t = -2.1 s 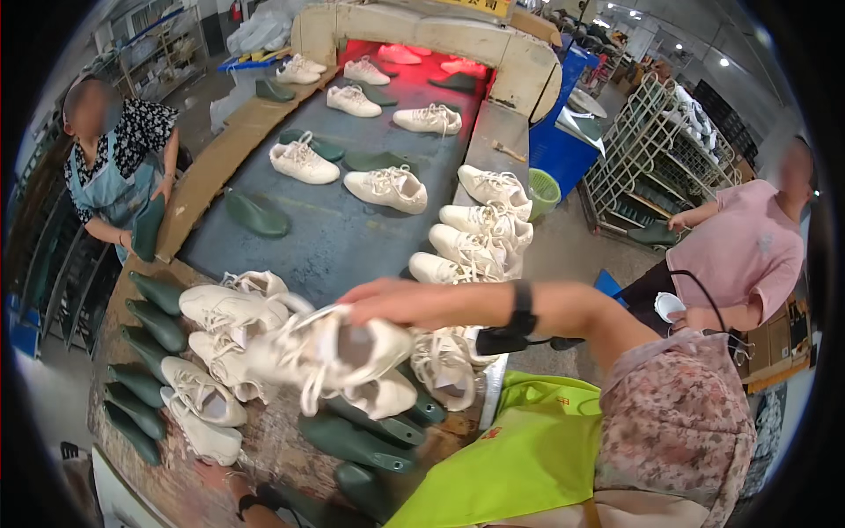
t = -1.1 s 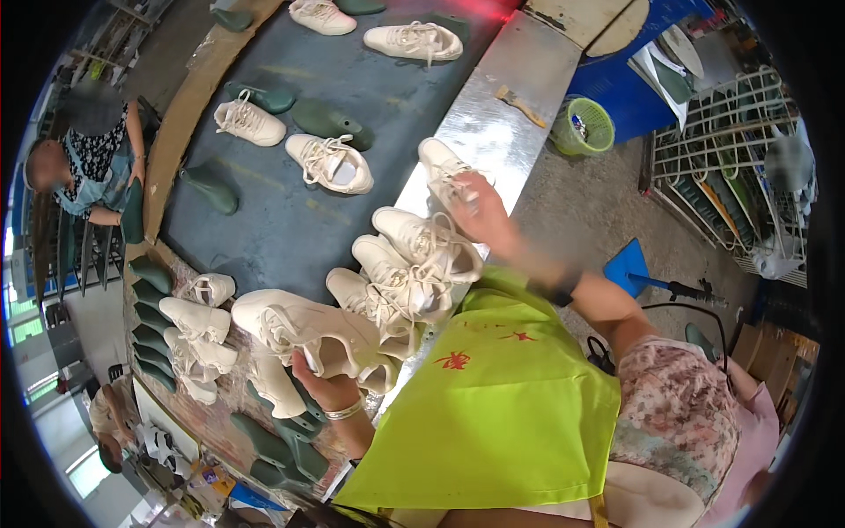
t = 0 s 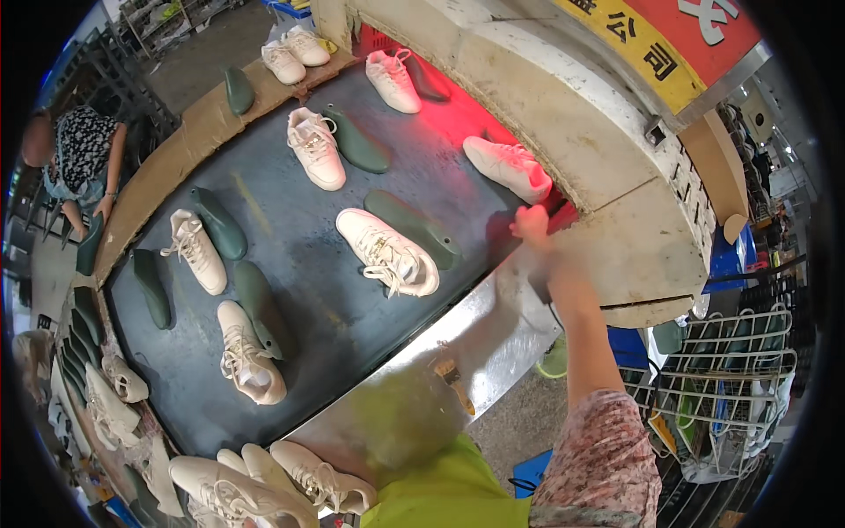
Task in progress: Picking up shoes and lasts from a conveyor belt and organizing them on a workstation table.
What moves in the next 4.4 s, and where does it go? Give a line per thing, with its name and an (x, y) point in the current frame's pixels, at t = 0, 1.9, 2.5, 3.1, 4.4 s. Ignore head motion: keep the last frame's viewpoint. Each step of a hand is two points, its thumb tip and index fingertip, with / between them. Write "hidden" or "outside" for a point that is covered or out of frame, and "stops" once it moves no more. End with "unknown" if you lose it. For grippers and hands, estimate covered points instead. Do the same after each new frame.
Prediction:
white sneaker: (238, 496) (141, 471) (137, 486) (135, 477) (152, 440)
dark green shoe last: (159, 487) (159, 487) (159, 487) (143, 480) (156, 394)
left hand: (249, 507)/(262, 495) (154, 499)/(156, 482) (148, 504)/(149, 494) (148, 501)/(151, 491) (151, 462)/(144, 441)
right hand: (546, 210)/(551, 207) (232, 493)/(235, 476) (166, 496)/(172, 480) (153, 492)/(155, 478) (173, 437)/(147, 396)

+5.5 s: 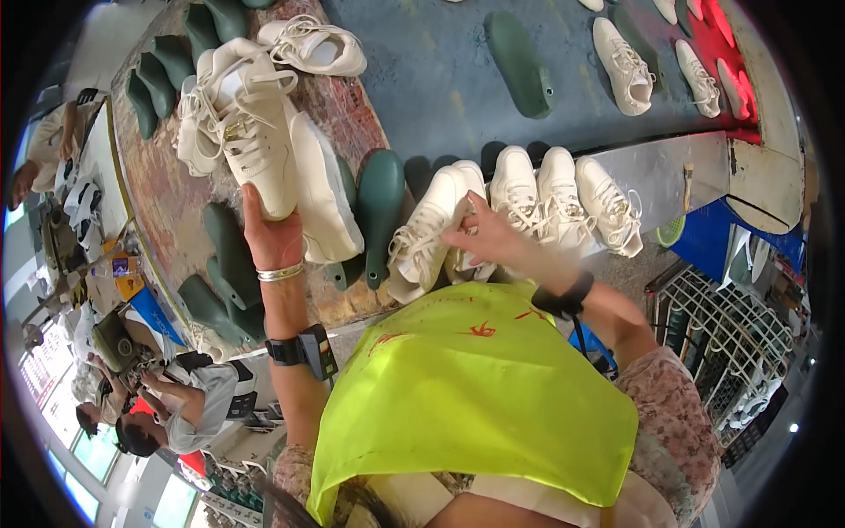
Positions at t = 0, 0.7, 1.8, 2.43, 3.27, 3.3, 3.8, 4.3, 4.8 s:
white sneaker: (257, 132) (284, 131) (309, 158) (494, 176) (425, 92) stops
white sneaker: (323, 191) (323, 191) (323, 191) (303, 170) (243, 194) stops
white sneaker: (425, 231) (474, 118) (504, 59) stops
dark green shoe last: (227, 16) (227, 16) (227, 16) (227, 16) (227, 16) (227, 16) outside outside outside
left hand: (245, 189)/(258, 165) (271, 203)/(282, 177) (299, 248)/(300, 213) (303, 207)/(264, 176) (277, 212)/(242, 223) (277, 212)/(243, 223) (265, 216)/(239, 222) (264, 211)/(241, 220) (268, 201)/(242, 211)
right hand: (451, 245)/(471, 207) (493, 146)/(504, 107) (359, 236)/(364, 171) (488, 197)/(478, 175) outside outside (294, 12)/outside outside (389, 11)/(379, 8)

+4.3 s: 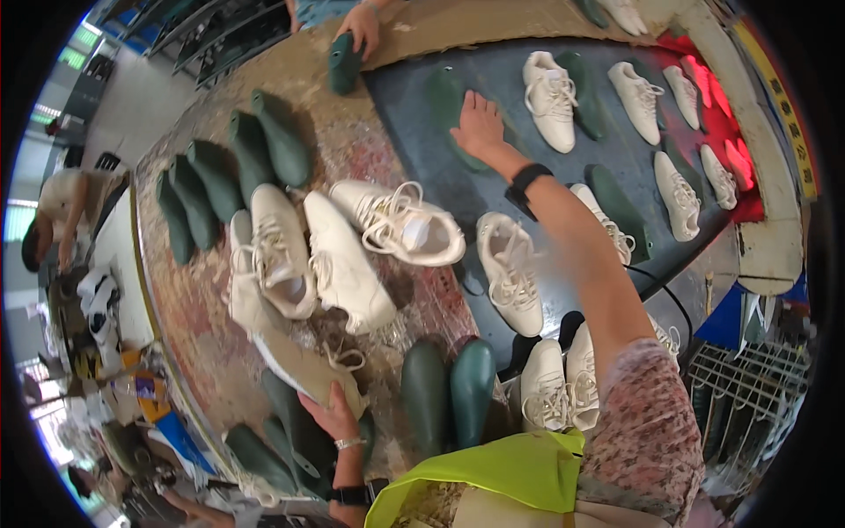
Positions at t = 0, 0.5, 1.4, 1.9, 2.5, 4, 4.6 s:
white sneaker: (510, 271) (510, 271) (510, 271) (521, 249) (451, 349) (369, 383) (369, 383)
white sneaker: (306, 370) (305, 360) (311, 356) (306, 354) (300, 361) (315, 392) (311, 388)
dark green shoe last: (456, 116) (482, 92) stops
white sneaker: (397, 222) (405, 191) (427, 111) (453, 99) stops
left hand: (335, 383)/(302, 383) (336, 370)/(301, 372) (332, 376)/(301, 376) (323, 358)/(297, 358) (323, 374)/(296, 362) (341, 406)/(301, 401) (332, 398)/(293, 391)
right hand: (446, 135)/(465, 105) (469, 175)/(456, 167) (441, 147)/(436, 118) (528, 297)/(552, 256) (508, 326)/(480, 318) (447, 356)/(445, 328) (555, 400)/(565, 378)

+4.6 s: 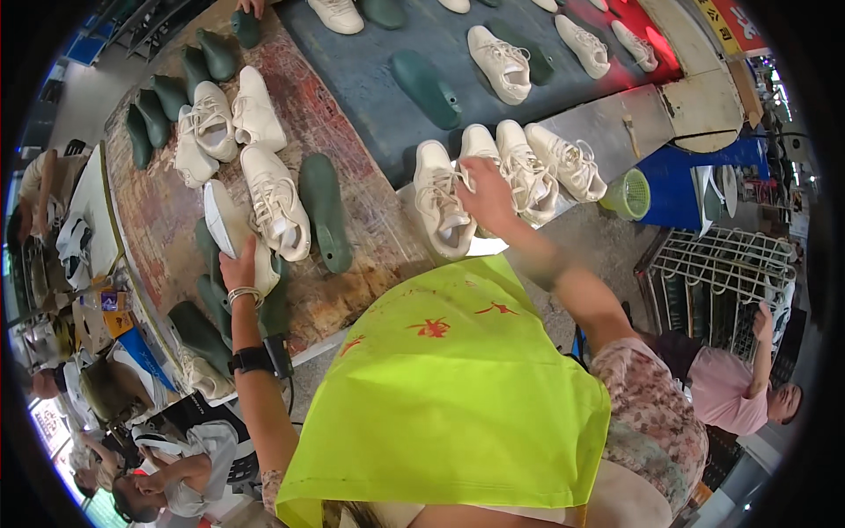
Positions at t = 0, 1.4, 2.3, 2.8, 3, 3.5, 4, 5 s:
white sneaker: (481, 165) (434, 50) (448, 82) stops
white sneaker: (565, 161) (565, 161) (565, 161) (559, 159) (556, 155) (548, 143) (561, 141) (556, 144)
white sneaker: (526, 170) (526, 170) (524, 168) (524, 172) (524, 172) (524, 172) (525, 167) (504, 180)
right hand: (448, 187)/(453, 166) (472, 62)/(461, 47) (544, 159)/(541, 148) (596, 194)/(597, 186) (572, 190)/(577, 190) (542, 178)/(544, 179) (539, 194)/(544, 195) (549, 178)/(553, 175)

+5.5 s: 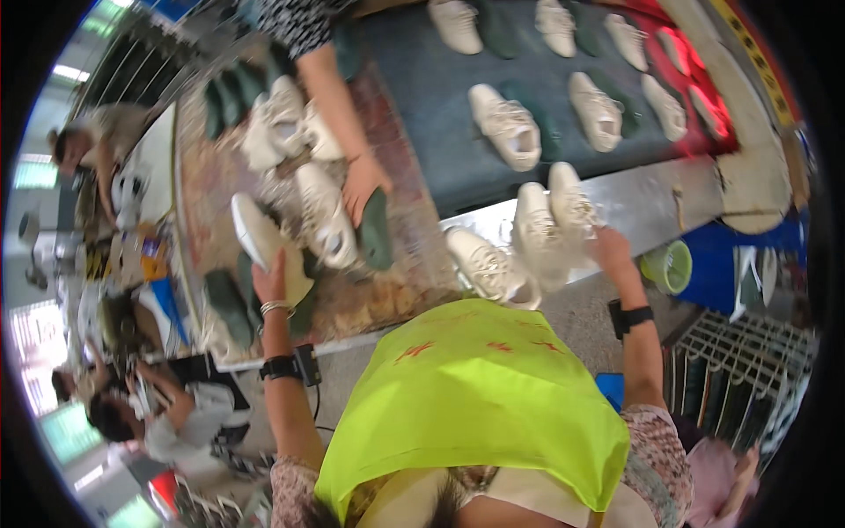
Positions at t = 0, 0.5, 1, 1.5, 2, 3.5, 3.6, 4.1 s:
white sneaker: (325, 214) (325, 214) (325, 214) (325, 214) (323, 216) (350, 204) (354, 199) (385, 56)
white sneaker: (268, 247) (335, 249) (401, 212) (424, 154) (428, 143) (443, 150) stops
left hand: (278, 252)/(267, 257) (321, 251)/(352, 242) (381, 219)/(404, 225) (372, 246)/(381, 247) (348, 251)/(329, 239) (310, 217)/(312, 204) (310, 217)/(310, 204) (326, 33)/(335, 22)
right hand: (580, 244)/(587, 235) (362, 259)/(368, 219) (428, 249)/(428, 235) (446, 175)/(449, 162) (446, 163)/(463, 165) (416, 103)/(417, 106) (375, 112)/(379, 111) (388, 36)/(381, 43)

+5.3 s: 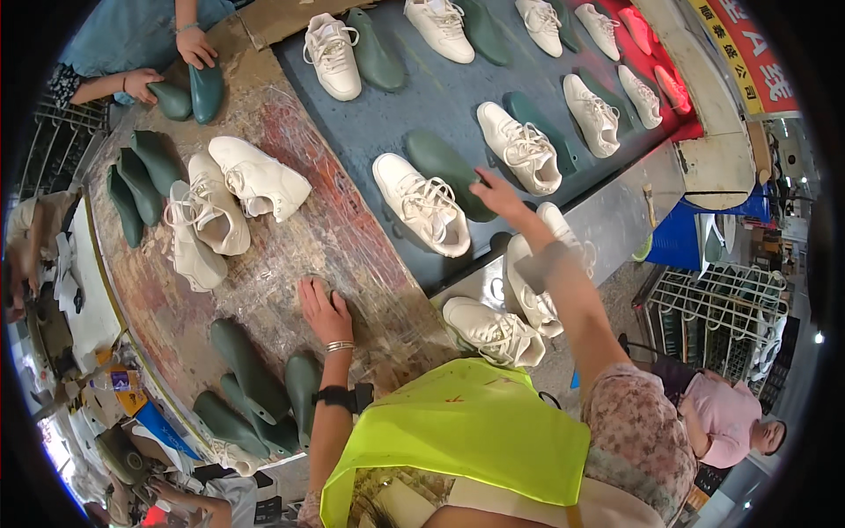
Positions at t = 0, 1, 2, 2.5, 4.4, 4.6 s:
white sneaker: (421, 203) (428, 192) (454, 188) stops
white sneaker: (532, 286) (532, 286) (518, 287) (504, 299) (521, 308) (521, 308)
dark green shoe last: (449, 173) (479, 166) stops
left hand: (334, 292)/(315, 278) (327, 294)/(313, 279) (325, 283)/(309, 270) (360, 290)/(340, 273) (300, 292)/(273, 293) (299, 301)/(272, 300)
right hand: (471, 187)/(477, 168) (420, 223)/(410, 196) (556, 309)/(563, 291) (543, 318)/(547, 300) (286, 195)/(290, 143) (291, 195)/(294, 161)

